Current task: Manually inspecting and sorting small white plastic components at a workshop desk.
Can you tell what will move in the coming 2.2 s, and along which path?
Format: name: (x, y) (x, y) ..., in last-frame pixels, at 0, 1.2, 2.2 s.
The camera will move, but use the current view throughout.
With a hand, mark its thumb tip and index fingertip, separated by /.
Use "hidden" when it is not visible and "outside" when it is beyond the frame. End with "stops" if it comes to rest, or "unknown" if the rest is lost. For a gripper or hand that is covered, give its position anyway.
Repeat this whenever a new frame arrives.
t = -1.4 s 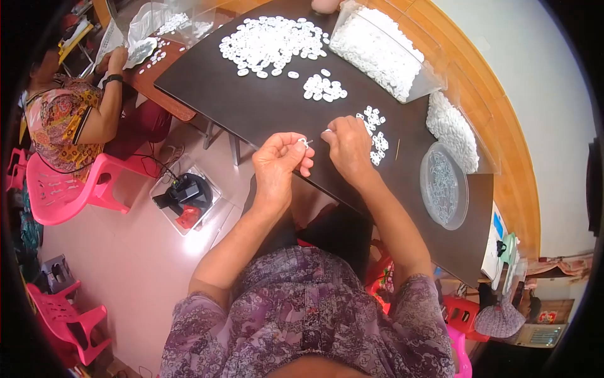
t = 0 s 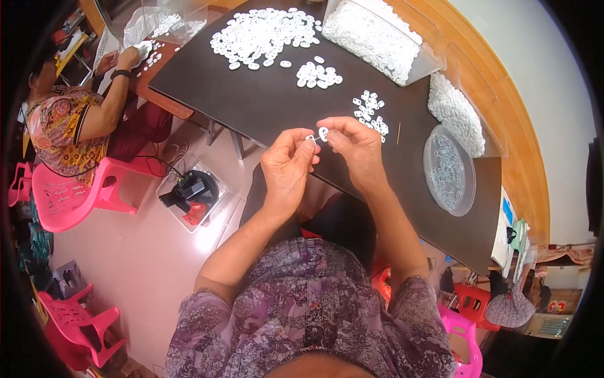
right hand: (330, 135)/(322, 124) (330, 140)/(327, 133) (330, 143)/(324, 138)

